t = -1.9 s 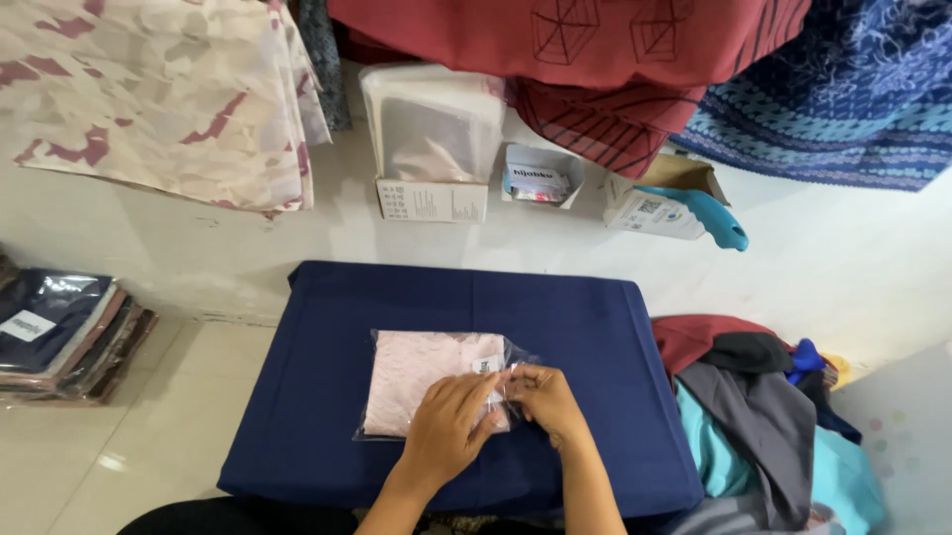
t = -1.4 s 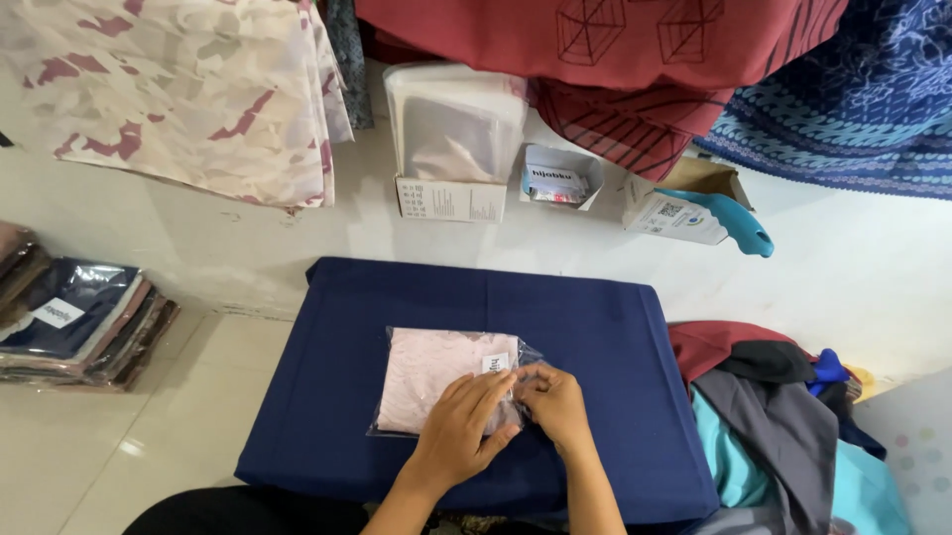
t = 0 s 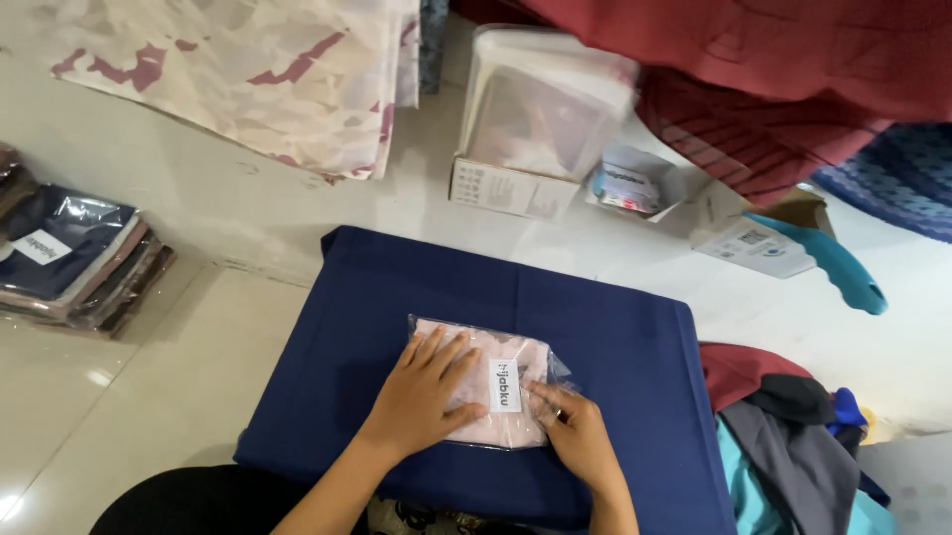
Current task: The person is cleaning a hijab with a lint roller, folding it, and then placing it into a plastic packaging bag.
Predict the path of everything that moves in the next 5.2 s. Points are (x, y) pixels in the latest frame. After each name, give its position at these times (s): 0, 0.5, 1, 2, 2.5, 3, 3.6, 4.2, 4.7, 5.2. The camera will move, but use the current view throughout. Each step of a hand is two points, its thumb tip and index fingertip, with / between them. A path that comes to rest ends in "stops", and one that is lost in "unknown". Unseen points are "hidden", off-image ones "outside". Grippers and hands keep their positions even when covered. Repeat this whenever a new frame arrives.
clear plastic bag with folded pink hijab: (479, 383) (476, 383) (479, 386) (480, 388) (486, 388) (496, 392) (498, 392) (488, 376) (496, 376) (558, 401)
white hijabku label card: (504, 385) (489, 388) (489, 390) (481, 386) (482, 387) (482, 387) (482, 387) (481, 375) (482, 378) (550, 431)
left hand: (487, 410)/(474, 348) (486, 410)/(476, 348) (487, 408)/(476, 348) (490, 410)/(478, 349) (490, 411)/(478, 351) (491, 414)/(483, 354) (494, 396)/(485, 342) (497, 387)/(478, 334) (563, 328)/(553, 321) (565, 307)/(547, 302)
right hand: (531, 406)/(527, 384) (519, 410)/(508, 389) (527, 414)/(512, 411) (526, 421)/(505, 411) (577, 408)/(553, 395) (603, 443)/(594, 442) (506, 386)/(547, 348) (600, 405)/(634, 372) (640, 448)/(650, 425) (656, 402)/(669, 382)

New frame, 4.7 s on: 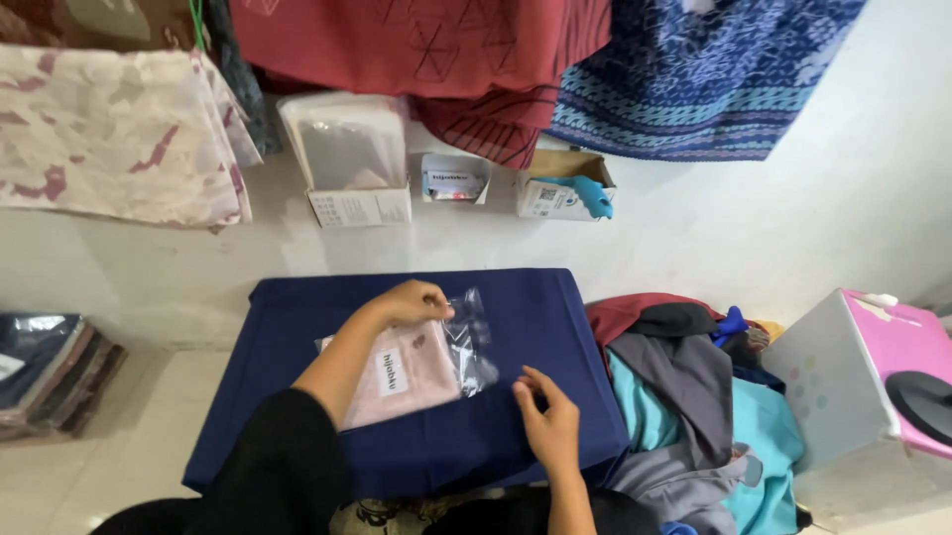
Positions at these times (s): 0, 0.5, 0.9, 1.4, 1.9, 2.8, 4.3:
clear plastic bag with folded pink hijab: (405, 369) (389, 342) (383, 394) (407, 366) stops
white hijabku label card: (391, 372) (381, 361) (391, 406) hidden hidden hidden hidden
left hand: (449, 316)/(444, 314) (371, 275)/(366, 277) (338, 292)/(327, 290) (359, 427)/(356, 430) (356, 438)/(362, 434) (360, 410)/(334, 374) (412, 348)/(402, 320)
right hand: (517, 389)/(526, 371) (451, 324)/(462, 309) (440, 297)/(450, 288) (463, 420)/(449, 413) (466, 434)/(457, 425) (460, 399)/(467, 420) (411, 346)/(425, 323)

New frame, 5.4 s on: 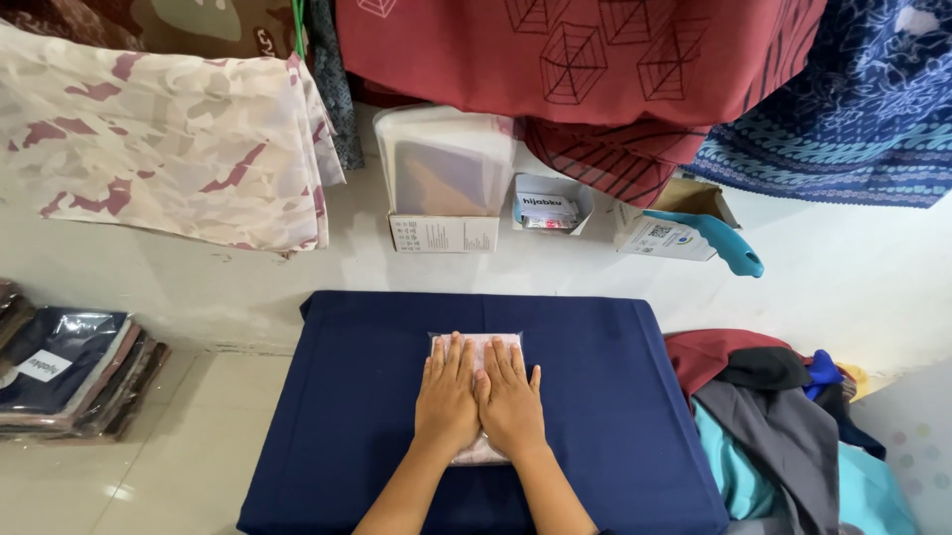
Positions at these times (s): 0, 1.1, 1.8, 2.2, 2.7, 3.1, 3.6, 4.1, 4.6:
clear plastic bag with folded pink hijab: (478, 397) (477, 397) (477, 384) (479, 379) (479, 376) (489, 368) (490, 376) stops
left hand: (479, 376)/(466, 342) (480, 375)/(464, 343) (478, 369)/(469, 334) (476, 457)/(471, 423) (462, 436)/(461, 412) (459, 373)/(432, 313) (462, 337)/(447, 304) (488, 359)/(478, 329) (489, 359)/(478, 330)
right hand: (480, 375)/(492, 348) (481, 375)/(491, 349) (482, 363)/(486, 341) (483, 362)/(490, 334) (512, 458)/(499, 418) (529, 362)/(538, 344) (520, 340)/(541, 317) (487, 356)/(504, 327) (487, 356)/(504, 327)

